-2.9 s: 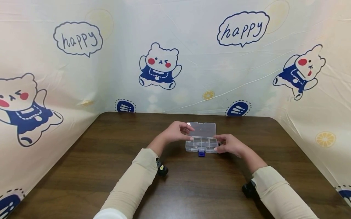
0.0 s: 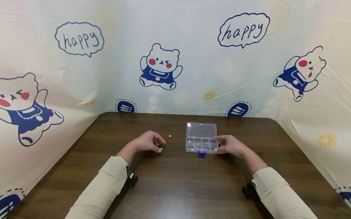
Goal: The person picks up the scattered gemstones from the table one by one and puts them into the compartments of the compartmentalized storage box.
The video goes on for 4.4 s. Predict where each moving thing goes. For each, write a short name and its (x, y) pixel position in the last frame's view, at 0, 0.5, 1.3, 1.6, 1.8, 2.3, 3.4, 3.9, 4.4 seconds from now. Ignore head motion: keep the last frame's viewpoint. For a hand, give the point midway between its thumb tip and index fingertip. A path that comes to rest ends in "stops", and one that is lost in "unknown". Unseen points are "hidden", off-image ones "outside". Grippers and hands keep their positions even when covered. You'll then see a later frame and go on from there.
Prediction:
small white gemstone: (161, 148) (162, 149) (162, 149) (162, 149) (164, 149) (167, 147) (181, 145) (187, 144) (194, 142)
left hand: (157, 149) (157, 151) (157, 152) (157, 151) (158, 150) (162, 148) (176, 146) (183, 145) (188, 143)

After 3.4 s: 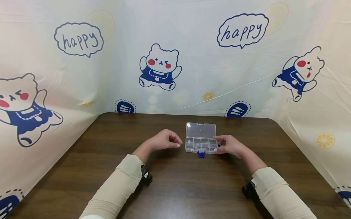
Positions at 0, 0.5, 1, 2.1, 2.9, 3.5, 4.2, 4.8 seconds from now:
small white gemstone: (180, 145) (187, 144) (193, 142) (203, 141) (206, 144) hidden hidden (207, 148)
left hand: (175, 146) (182, 145) (188, 143) (197, 141) (200, 144) (202, 144) (198, 141) (192, 141)

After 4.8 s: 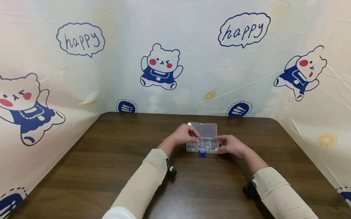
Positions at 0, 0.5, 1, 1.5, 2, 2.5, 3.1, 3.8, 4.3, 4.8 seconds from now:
left hand: (193, 140) (189, 139) (187, 139) (182, 138) (177, 136) (171, 135) (164, 134) (160, 141) stops

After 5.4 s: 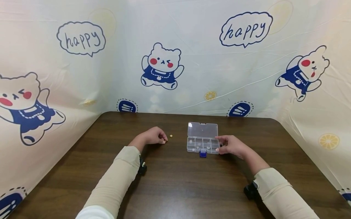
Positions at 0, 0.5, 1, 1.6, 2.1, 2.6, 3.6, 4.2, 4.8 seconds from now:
small orange gemstone: (165, 141) (166, 140) (168, 140) (172, 139) (176, 139) (182, 139) (190, 140) (196, 138) (201, 136)
left hand: (160, 143) (161, 141) (163, 141) (167, 140) (172, 140) (177, 140) (185, 141) (191, 139) (197, 137)

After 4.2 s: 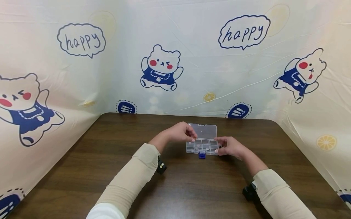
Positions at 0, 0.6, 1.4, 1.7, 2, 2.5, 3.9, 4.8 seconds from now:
small orange gemstone: (195, 139) (200, 137) (208, 136) (211, 136) (212, 137) (212, 140) hidden hidden
left hand: (190, 140) (196, 138) (204, 137) (206, 137) (207, 138) (207, 141) (198, 140) (192, 141)

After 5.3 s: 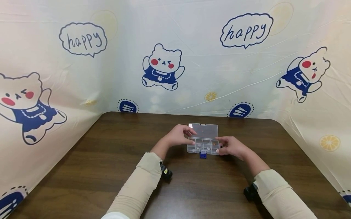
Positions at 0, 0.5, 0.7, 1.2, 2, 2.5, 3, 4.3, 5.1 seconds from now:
left hand: (190, 140) (185, 138) (183, 137) (176, 135) (167, 136) stops

